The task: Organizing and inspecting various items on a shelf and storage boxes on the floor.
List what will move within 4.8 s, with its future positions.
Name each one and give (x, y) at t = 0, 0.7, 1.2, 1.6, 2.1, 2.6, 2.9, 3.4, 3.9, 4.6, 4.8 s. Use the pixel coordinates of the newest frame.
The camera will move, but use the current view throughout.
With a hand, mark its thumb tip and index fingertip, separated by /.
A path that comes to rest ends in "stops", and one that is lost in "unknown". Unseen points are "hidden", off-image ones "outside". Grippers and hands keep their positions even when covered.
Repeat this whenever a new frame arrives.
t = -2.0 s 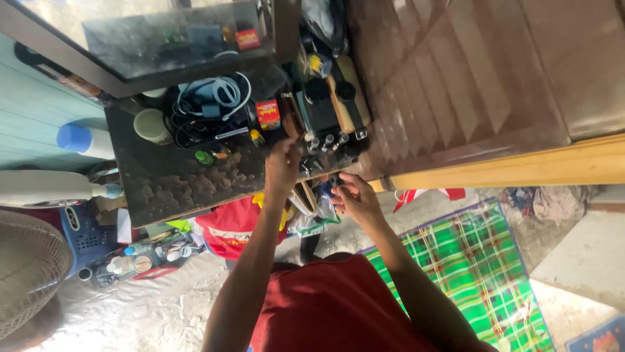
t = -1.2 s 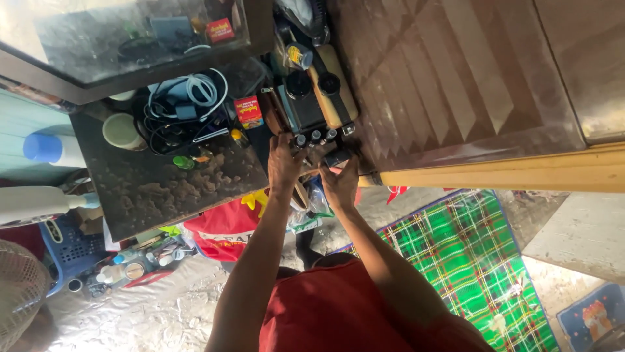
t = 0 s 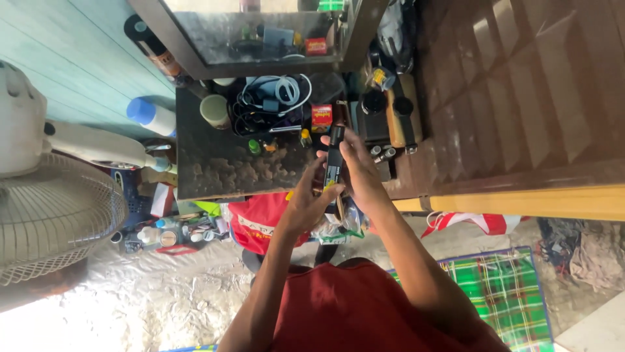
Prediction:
black rectangular box: (334, 159) (325, 162) (314, 181) (303, 169) (353, 176) (398, 182) (394, 173) (395, 174) (397, 168) stops
small spray bottle with white label: (360, 152) (360, 152) (360, 152) (360, 152) (360, 152) (360, 152) (360, 152) (360, 153) (359, 158) (274, 174) (232, 176)
left hand: (346, 188)/(326, 158) (343, 187)/(318, 157) (303, 160)/(315, 165) (280, 155)/(298, 165) (360, 193)/(344, 191) (365, 158)/(357, 146) (362, 163)/(352, 151) (368, 154)/(361, 142) (349, 151)/(351, 142) (291, 177)/(301, 178) (225, 179)/(249, 190)
right hand: (344, 141)/(337, 130) (310, 156)/(337, 119) (312, 155)/(308, 132) (327, 220)/(309, 206) (365, 164)/(372, 159) (396, 190)/(409, 188) (391, 175)/(402, 175) (390, 185)/(410, 177) (365, 176)/(383, 151) (285, 194)/(274, 199) (273, 227)/(267, 217)

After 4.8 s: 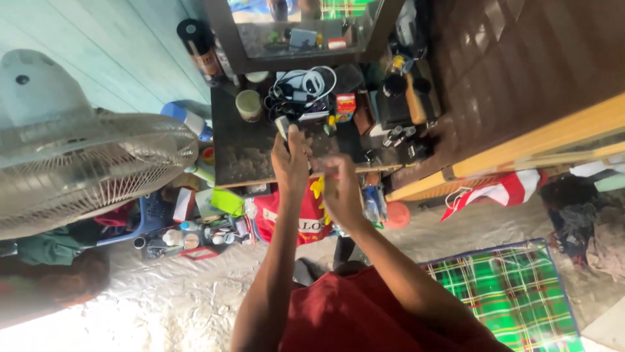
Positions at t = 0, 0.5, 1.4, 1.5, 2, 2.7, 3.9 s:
small spray bottle with white label: (287, 135) (318, 169) (338, 137) (339, 134) (345, 149) (377, 161) (383, 139)
small dark spray bottle with clear cap: (393, 136) (393, 136) (393, 136) (393, 136) (393, 136) (393, 136) (403, 165)
left hand: (291, 126)/(306, 141) (309, 163)/(328, 191) (331, 137)/(350, 140) (338, 134)/(349, 126) (356, 137)/(349, 145) (392, 142)/(389, 142) (401, 129)/(396, 123)
right hand: (328, 171)/(323, 164) (307, 163)/(315, 146) (361, 129)/(344, 120) (353, 140)/(344, 124) (362, 138)/(355, 174) (397, 169)/(403, 151) (408, 158)/(414, 164)

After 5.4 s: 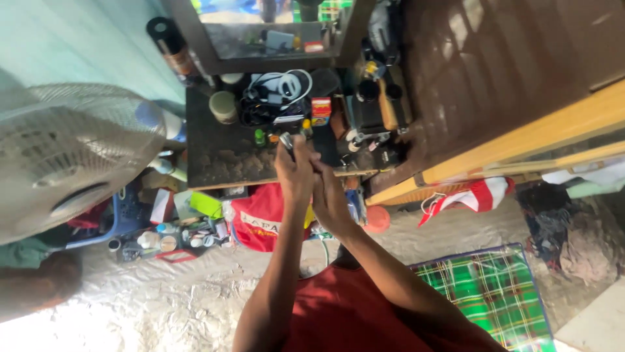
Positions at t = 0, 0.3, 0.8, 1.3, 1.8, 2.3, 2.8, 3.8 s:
small dark spray bottle with clear cap: (291, 147) (285, 173) (282, 191) (298, 187) (361, 162) (366, 141) (360, 141) hidden
left hand: (296, 137)/(304, 144) (262, 149)/(293, 172) (258, 188)/(281, 201) (285, 181)/(300, 200) (342, 167)/(346, 163) (366, 133)/(364, 127) (357, 136)/(358, 133) (386, 139)/(384, 131)
right hand: (318, 175)/(307, 162) (289, 174)/(284, 159) (282, 169)/(266, 181) (286, 180)/(282, 179) (369, 161)/(374, 155) (374, 141)/(371, 137) (360, 154)/(369, 133) (391, 156)/(404, 154)

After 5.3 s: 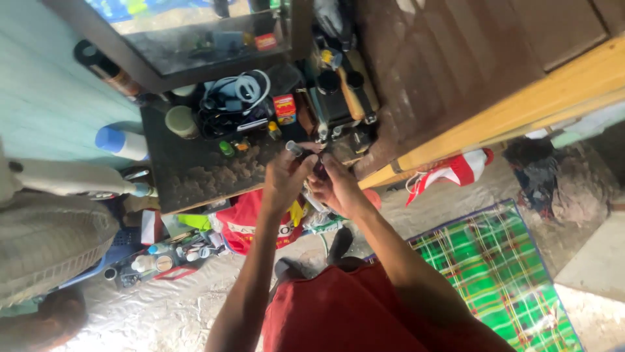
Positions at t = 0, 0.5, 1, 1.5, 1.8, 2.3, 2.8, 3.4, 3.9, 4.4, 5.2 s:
black rectangular box: (359, 140) (359, 140) (359, 140) (359, 140) (359, 140) (359, 140) (359, 140) (359, 140) (359, 140) (366, 132) (381, 163)
small dark spray bottle with clear cap: (308, 159) (243, 192) (220, 200) (242, 189) (251, 185) (239, 195) (258, 196) (361, 168) (346, 145) (318, 154) (354, 136)
left hand: (316, 159)/(318, 147) (228, 218)/(226, 190) (211, 226)/(204, 206) (203, 216)/(204, 214) (208, 216)/(217, 209) (249, 218)/(257, 210) (263, 218)/(270, 216) (332, 168)/(331, 153) (351, 160)/(343, 148) (325, 162)/(318, 153) (354, 143)/(349, 137)
right hand: (323, 155)/(317, 162) (253, 184)/(241, 188) (235, 210)/(235, 199) (251, 212)/(253, 191) (261, 207)/(264, 187) (250, 214)/(253, 192) (261, 214)/(258, 200) (358, 171)/(368, 162) (355, 154)/(370, 143) (360, 138)/(366, 131) (377, 170)/(384, 165)

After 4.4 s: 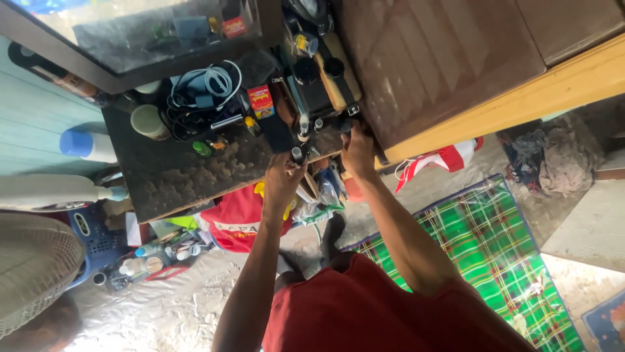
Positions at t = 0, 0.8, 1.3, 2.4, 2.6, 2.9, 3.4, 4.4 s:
black rectangular box: (349, 125) (366, 160) (358, 156) (348, 128) stops
small dark spray bottle with clear cap: (297, 157) (336, 132) (332, 121) stops
left hand: (304, 167)/(297, 157) (336, 140)/(331, 134) (338, 141)/(330, 132) (318, 138)/(302, 129) (324, 136)/(301, 127) (323, 135)/(300, 126) (317, 143)/(300, 137) (285, 165)/(280, 156)
right hand: (342, 134)/(348, 127) (361, 170)/(368, 164) (360, 164)/(368, 161) (348, 137)/(355, 126) (344, 135)/(355, 124) (346, 143)/(359, 134) (347, 139)/(349, 138) (303, 156)/(311, 145)

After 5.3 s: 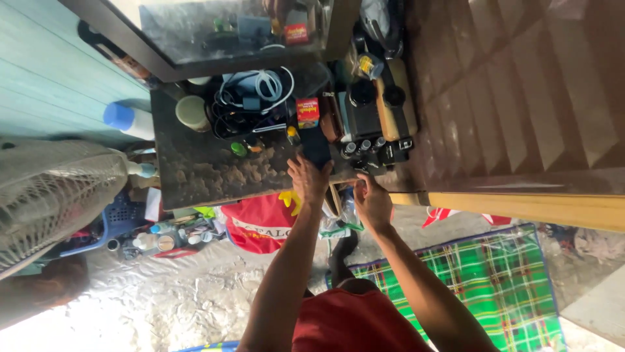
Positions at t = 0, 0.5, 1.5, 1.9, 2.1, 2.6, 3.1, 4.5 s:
small green bottle with yellow cap: (293, 136) (293, 136) (288, 135) (284, 165) (280, 173) (261, 167) (271, 187) (367, 164)
left hand: (331, 163)/(303, 156) (334, 168)/(302, 153) (222, 168)/(203, 155) (233, 175)/(233, 169) (255, 183)/(259, 169) (251, 192)/(240, 172) (257, 198)/(260, 176) (364, 168)/(364, 154)
right hand: (357, 185)/(357, 176) (345, 181)/(345, 172) (278, 144)/(290, 133) (276, 171)/(287, 168) (268, 181)/(280, 181) (239, 183)/(264, 172) (265, 201)/(266, 194) (372, 182)/(377, 182)

